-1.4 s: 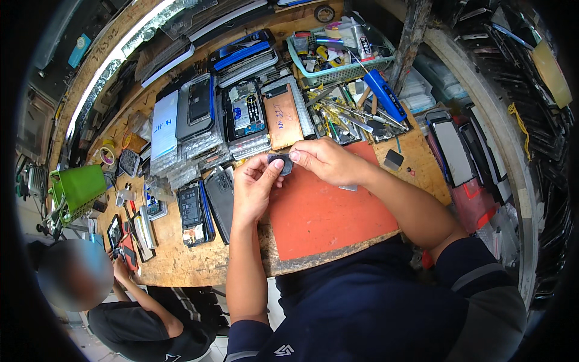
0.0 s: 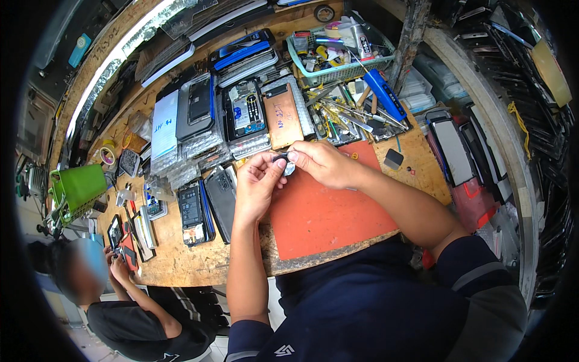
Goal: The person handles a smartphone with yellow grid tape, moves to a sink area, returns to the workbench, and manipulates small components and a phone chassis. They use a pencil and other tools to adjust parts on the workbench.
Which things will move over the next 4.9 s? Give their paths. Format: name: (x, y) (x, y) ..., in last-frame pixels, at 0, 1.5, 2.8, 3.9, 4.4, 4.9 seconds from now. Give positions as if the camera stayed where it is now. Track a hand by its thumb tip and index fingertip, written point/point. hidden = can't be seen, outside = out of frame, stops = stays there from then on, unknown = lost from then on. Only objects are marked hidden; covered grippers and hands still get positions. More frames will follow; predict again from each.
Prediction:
small round black disc: (285, 166) (280, 161) (286, 176) (286, 178) (291, 183) (291, 180)
left hand: (282, 160)/(281, 158) (278, 160)/(279, 158) (286, 176)/(286, 175) (285, 178)/(283, 180) (291, 183)/(288, 184) (290, 180)/(290, 179)
right hand: (290, 154)/(295, 160) (292, 152)/(298, 159) (293, 168)/(306, 172) stops

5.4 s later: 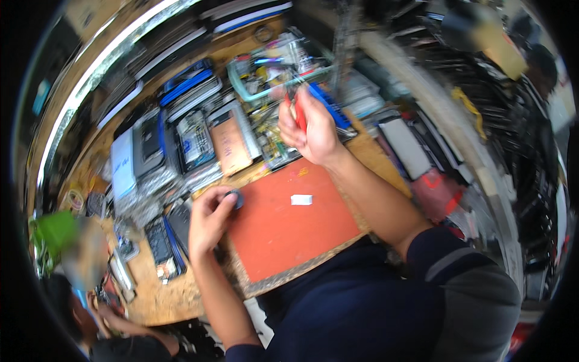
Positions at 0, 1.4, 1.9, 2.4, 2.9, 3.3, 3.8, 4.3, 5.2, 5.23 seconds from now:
small round black disc: (235, 199) (236, 185) (233, 187) (252, 173) (250, 171) (252, 175) (259, 176) (251, 167) (255, 174) (255, 174)
red-handled cutters: (298, 110) (292, 138) stops
left hand: (234, 196)/(234, 194) (231, 183)/(236, 182) (229, 183)/(234, 191) (244, 172)/(247, 175) (245, 175)/(246, 185) (247, 180)/(247, 185) (251, 180)/(247, 188) (253, 174)/(253, 181) (232, 182)/(235, 187) (231, 182)/(234, 188)
right hand: (303, 95)/(280, 105) (243, 193)/(245, 178) (242, 190)/(249, 184) (258, 177)/(259, 173) (257, 176)/(253, 170) (260, 185)/(245, 171) (261, 185)/(255, 175) (259, 168)/(260, 168) (251, 202)/(252, 198) (251, 204)/(253, 199)

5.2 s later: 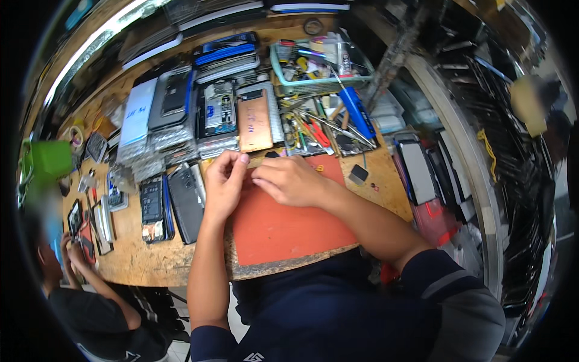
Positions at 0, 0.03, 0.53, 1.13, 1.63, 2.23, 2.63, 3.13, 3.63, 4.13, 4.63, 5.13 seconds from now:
small round black disc: (271, 156) (271, 156) (271, 156) (271, 156) (272, 155) (271, 158) (271, 158) (270, 152) (260, 157) (251, 161) hidden hidden
left hand: (246, 157)/(247, 163) (245, 157)/(246, 163) (245, 153)/(245, 163) (241, 149)/(240, 157) (256, 151)/(253, 148) (262, 155)/(256, 157) (263, 157)/(258, 158) (263, 153)/(259, 153) (248, 154)/(245, 155) (247, 156)/(243, 159) (249, 153)/(244, 153) (252, 152)/(248, 153)
right hand: (261, 182)/(262, 178) (260, 183)/(263, 180) (269, 165)/(272, 160) (316, 196)/(322, 190) (280, 154)/(279, 151) (285, 159)/(281, 153) (284, 154)/(285, 154) (279, 151)/(281, 151) (297, 129)/(293, 142) (299, 125)/(296, 146) (303, 123)/(305, 143) (278, 151)/(275, 147)

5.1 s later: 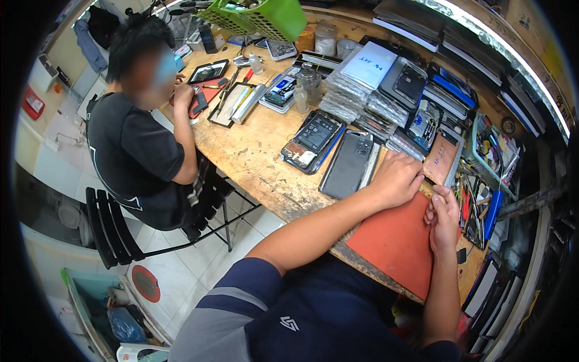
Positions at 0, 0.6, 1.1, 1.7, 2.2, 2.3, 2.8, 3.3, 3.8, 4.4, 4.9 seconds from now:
left hand: (420, 178)/(416, 176) (408, 159)/(415, 151) (417, 187)/(417, 182) (417, 158)/(418, 149) (400, 144)/(406, 139) (393, 138)/(399, 132) (406, 184)/(407, 177) (301, 133)/(301, 131) (233, 125)/(227, 119) (236, 136)/(236, 131) (237, 137)/(238, 133)
right hand: (435, 194)/(434, 189) (439, 193)/(430, 196) (456, 194)/(436, 211) (438, 196)/(434, 193) (430, 196)/(428, 196) (427, 197)/(424, 197) (437, 189)/(435, 189) (425, 205)/(426, 203) (402, 215)/(403, 214) stops

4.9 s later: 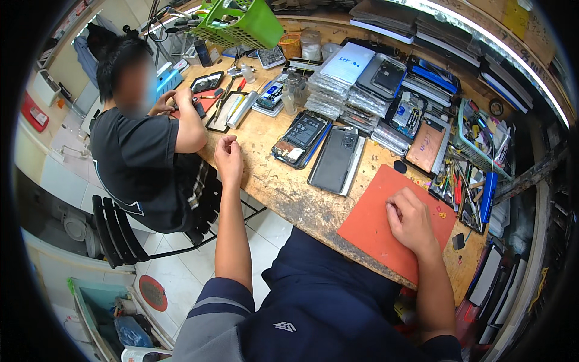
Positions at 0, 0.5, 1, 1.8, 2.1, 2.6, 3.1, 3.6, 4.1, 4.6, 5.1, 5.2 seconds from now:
left hand: (234, 141)/(234, 138) (238, 143)/(238, 140) (238, 143)/(239, 140) (230, 140)/(230, 137) (230, 169)/(223, 161) (332, 257)/(338, 256) (345, 261)/(350, 262) (343, 263)/(349, 261) (349, 269)/(354, 260) (243, 167)/(242, 155) (244, 129)/(247, 143) (243, 132)/(250, 145)
right hand: (392, 206)/(392, 204) (392, 206)/(393, 205) (391, 207)/(395, 205) (381, 209)/(388, 207) (379, 205)/(386, 203) (436, 207)/(442, 207) (439, 209)/(443, 206) (438, 208)/(442, 206) (437, 209)/(440, 209) (436, 207)/(440, 209) (440, 209)/(445, 210) (441, 209)/(446, 210)

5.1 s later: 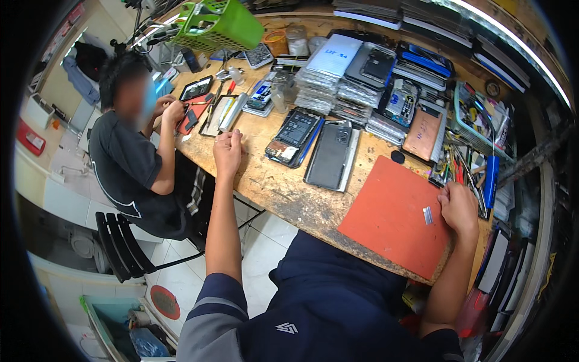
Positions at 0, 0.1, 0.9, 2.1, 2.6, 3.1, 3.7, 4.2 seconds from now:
left hand: (237, 132)/(242, 145) (237, 135)/(244, 148) (234, 134)/(241, 145) (235, 133)/(241, 145) (210, 133)/(218, 137) (174, 122)/(175, 122) (166, 129)/(168, 131) (174, 120)/(174, 122)
right hand: (443, 197)/(447, 198) (443, 197)/(449, 197) (401, 194)/(405, 197) (401, 198)/(405, 199) (400, 198)/(405, 198) (401, 198)/(405, 196) (402, 193)/(408, 193) (402, 189)/(409, 194)

